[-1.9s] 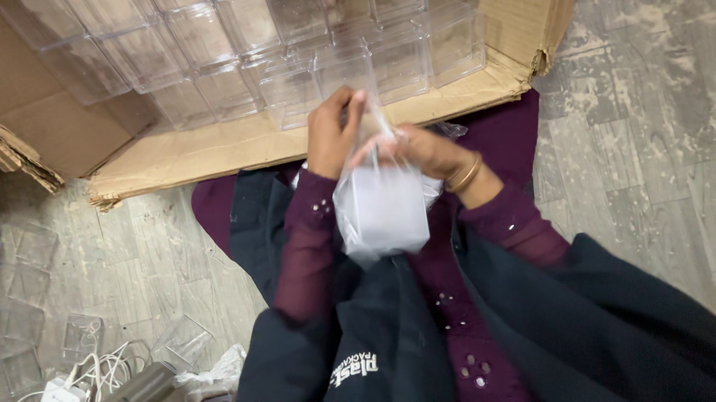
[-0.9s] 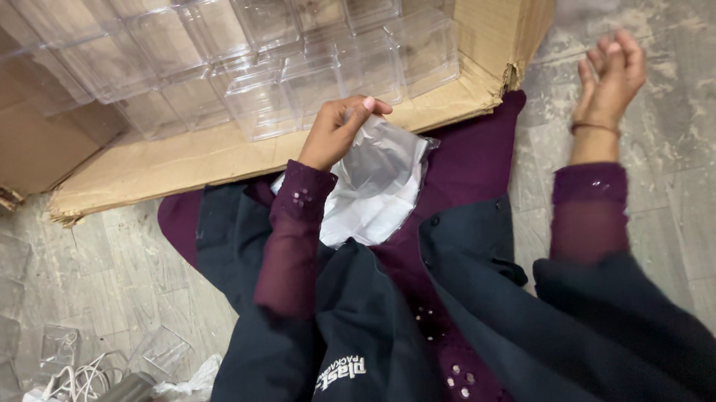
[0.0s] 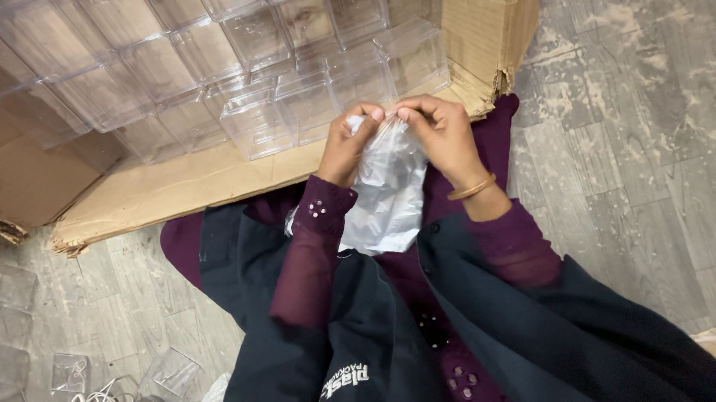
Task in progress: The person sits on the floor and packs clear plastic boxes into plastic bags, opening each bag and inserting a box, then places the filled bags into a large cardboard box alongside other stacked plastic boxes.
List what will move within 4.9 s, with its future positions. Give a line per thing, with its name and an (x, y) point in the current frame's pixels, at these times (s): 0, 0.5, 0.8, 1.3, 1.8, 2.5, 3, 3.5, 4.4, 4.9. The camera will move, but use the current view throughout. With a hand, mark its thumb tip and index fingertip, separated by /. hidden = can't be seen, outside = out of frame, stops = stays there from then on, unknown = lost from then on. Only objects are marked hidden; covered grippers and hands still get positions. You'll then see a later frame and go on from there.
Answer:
bunch of clear plastic bags: (384, 179) (381, 147) (393, 148) (387, 190) (417, 168) (433, 158) (404, 170) (365, 173) (391, 193) (432, 167)
clear plastic bag: (392, 162) (421, 124) (418, 119) (463, 170) (503, 161) hidden hidden hidden hidden hidden
clear plastic box: (412, 58) (412, 58) (405, 47) (447, 142) (498, 193) hidden hidden hidden hidden hidden
clear plastic bag: hidden hidden hidden hidden hidden hidden (417, 154) (381, 134) (451, 170) (558, 140)
clear plastic box: hidden hidden hidden hidden hidden hidden hidden hidden (441, 143) (540, 156)
left hand: (378, 114)/(378, 120) (382, 73)/(372, 75) (384, 68)/(384, 53) (414, 109)/(413, 109) (435, 98)/(438, 96) (414, 89)/(432, 115) (417, 109)/(411, 111) (344, 96)/(336, 106) (402, 109)/(398, 113) (437, 100)/(435, 101)
right hand: (402, 114)/(397, 111) (448, 49)/(438, 42) (459, 47)/(442, 32) (472, 123)/(472, 116) (528, 131)/(514, 136) (552, 80)/(543, 62) (442, 119)/(437, 115) (431, 74)/(426, 80) (461, 118)/(454, 115) (577, 123)/(563, 131)

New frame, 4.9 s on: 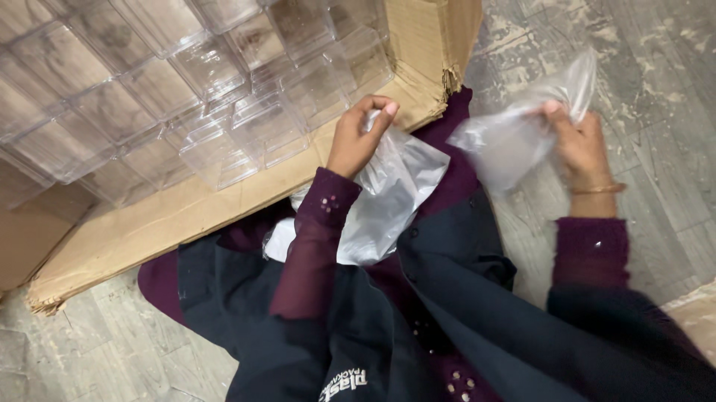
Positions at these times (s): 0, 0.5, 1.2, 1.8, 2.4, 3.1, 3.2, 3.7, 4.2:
bunch of clear plastic bags: (401, 173) (402, 173) (379, 186) (308, 203) (333, 215) (347, 214) (344, 214) (339, 152) (353, 138)
clear plastic bag: (524, 128) outside hidden hidden hidden hidden hidden hidden hidden
clear plastic bag: hidden hidden (385, 163) (307, 169) (401, 204) (413, 194) (391, 195) (541, 131) hidden
clear plastic box: hidden hidden hidden hidden (377, 148) (385, 151) (390, 179) (526, 150) hidden
left hand: (395, 107)/(394, 107) (391, 122)/(397, 117) (371, 114)/(364, 125) (263, 135)/(257, 141) (328, 135)/(327, 133) (347, 124)/(340, 126) (358, 108)/(350, 108) (302, 95)/(317, 102) (284, 86)/(316, 91)
right hand: (540, 109)/(528, 118) (532, 24)/(523, 18) (398, 122)/(395, 120) (318, 102)/(307, 100) (410, 115)/(403, 112) (412, 122)/(405, 124) (417, 123)/(394, 135) (563, 101)/(551, 116) (515, 40)/(508, 34)

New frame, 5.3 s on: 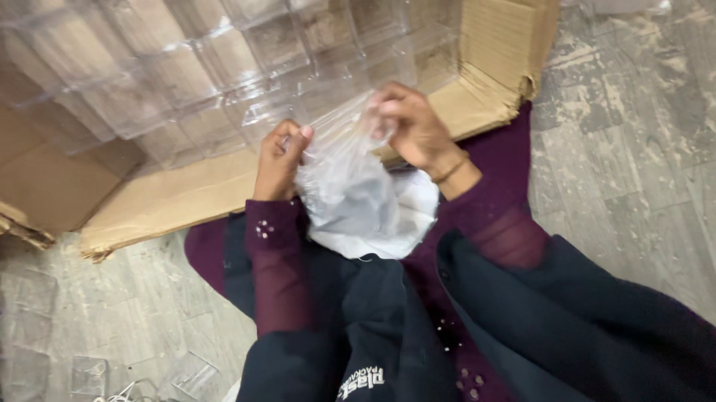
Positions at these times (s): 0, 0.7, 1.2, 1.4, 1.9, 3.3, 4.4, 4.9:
bunch of clear plastic bags: (341, 201) (365, 205) (369, 203) (370, 206) (368, 202) (389, 221) (420, 182) (423, 177)
clear plastic bag: (626, 7) (626, 7) (626, 7) (626, 7) (626, 7) (626, 7) (626, 7) outside
clear plastic box: (624, 6) (624, 6) (624, 6) (624, 6) (624, 6) (624, 6) (624, 6) outside
clear plastic bag: (345, 162) (367, 167) (372, 159) (373, 162) (371, 158) (434, 172) (546, 66) hidden
clear plastic box: (347, 95) (347, 95) (353, 90) (353, 89) (353, 87) (411, 146) (545, 67) hidden
left hand: (303, 128)/(299, 141) (313, 114)/(309, 104) (334, 112)/(327, 86) (335, 110)/(329, 86) (332, 117)/(329, 86) (372, 142)/(372, 132) (417, 120)/(418, 121) (414, 121)/(415, 121)
right hand: (388, 106)/(382, 112) (391, 107)/(381, 91) (382, 90)/(378, 70) (385, 89)/(379, 67) (384, 93)/(376, 68) (438, 131)/(436, 123) (558, 36)/(554, 52) outside

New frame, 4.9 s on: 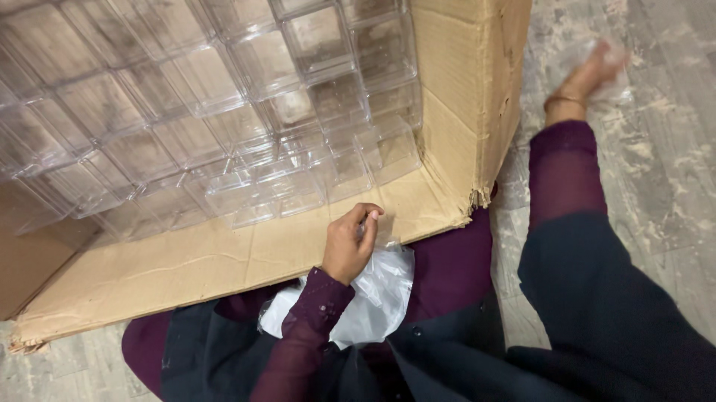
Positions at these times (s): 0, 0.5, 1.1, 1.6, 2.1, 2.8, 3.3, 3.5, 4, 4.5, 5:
bunch of clear plastic bags: (383, 274) (383, 274) (385, 266) (357, 280) (359, 275) (354, 275) (342, 236) (342, 249) (352, 308) (369, 290) (378, 287)
clear plastic bag: hidden hidden hidden (367, 253) (369, 249) (365, 236) (358, 200) (357, 219) (385, 271) (509, 232) (537, 138)
clear plastic box: hidden hidden hidden hidden hidden (339, 175) (336, 159) (337, 178) (389, 245) (495, 260) (532, 128)
left hand: (375, 214)/(377, 212) (374, 212)/(376, 213) (346, 196)/(365, 185) (336, 216)/(342, 192) (346, 216)/(350, 209) (320, 202)/(333, 206) (308, 169)/(311, 154) (310, 168)/(313, 152) (351, 213)/(351, 210) (370, 211)/(371, 207) (382, 212)/(391, 207)
right hand: (614, 32)/(638, 44) (562, 3)/(532, 9) (531, 106)/(528, 92) (372, 231)/(371, 224) (376, 218)/(380, 213) (372, 200)/(365, 199) (366, 152)/(353, 133) (376, 170)/(363, 150) (408, 239)/(412, 221) (533, 220)/(521, 203) (587, 156)/(598, 142)

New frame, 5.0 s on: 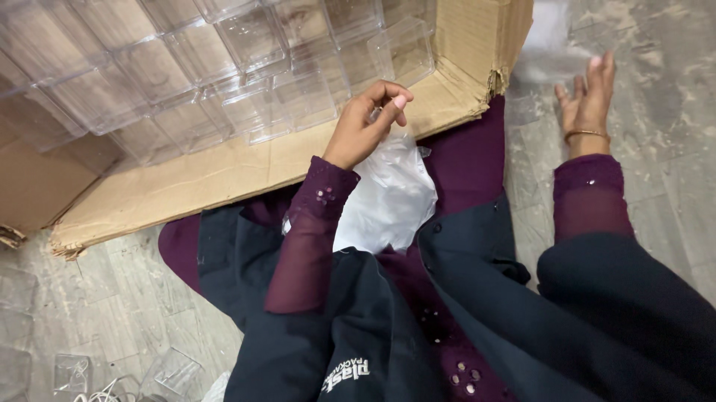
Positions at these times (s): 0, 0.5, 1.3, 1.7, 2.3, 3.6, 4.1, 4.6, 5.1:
bunch of clear plastic bags: (397, 179) (404, 171) (402, 174) (395, 173) (387, 151) (436, 167) (427, 179) (366, 190) (320, 162)
clear plastic bag: hidden (408, 153) (413, 152) (408, 144) (407, 110) (548, 125) hidden hidden hidden
clear plastic box: hidden (404, 54) (404, 54) (404, 54) (397, 55) (535, 124) hidden hidden hidden
clear plastic bag: hidden hidden hidden hidden hidden hidden (427, 157) (377, 162) (328, 133)
left hand: (400, 99)/(407, 99) (395, 97)/(403, 65) (398, 104)/(398, 108) (371, 76)/(378, 97) (366, 44)/(370, 42) (432, 98)/(442, 88) (424, 104)/(434, 98) (321, 113)/(327, 123) (280, 98)/(279, 81)
right hand: (599, 53)/(610, 45) (417, 129)/(418, 114) (440, 99)/(435, 96) (434, 78)/(428, 85) (434, 23)/(428, 14) (582, 109)/(582, 113) (449, 118)/(447, 104) (417, 100)/(414, 122) (342, 77)/(323, 62)

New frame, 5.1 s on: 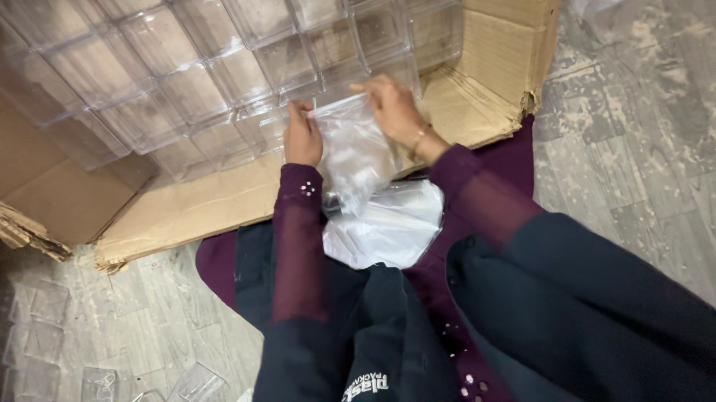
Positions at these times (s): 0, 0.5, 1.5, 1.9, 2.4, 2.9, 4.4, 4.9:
bunch of clear plastic bags: (347, 179) (390, 241) hidden hidden hidden hidden hidden hidden
clear plastic bag: (356, 151) (450, 211) (579, 36) hidden hidden hidden hidden hidden
clear plastic box: (339, 115) (433, 170) (577, 35) hidden hidden hidden hidden hidden
clear plastic bag: hidden hidden (445, 192) (448, 185) (398, 188) (311, 145) (583, 78) (610, 40)
clear plastic box: hidden hidden hidden hidden hidden (290, 127) (573, 77) (604, 38)
left hand: (310, 117)/(309, 101) (402, 141)/(398, 147) (428, 115)/(436, 113) (429, 117)/(439, 113) (348, 140)/(357, 149) (269, 131)/(269, 137) (370, 140)/(365, 146) (372, 136)/(368, 140)
right hand: (372, 97)/(354, 83) (468, 152)/(462, 144) (604, 58)/(597, 51) (457, 149)/(453, 139) (427, 134)/(424, 152) (311, 106)/(297, 95) (640, 57)/(639, 53) (447, 172)/(437, 161)

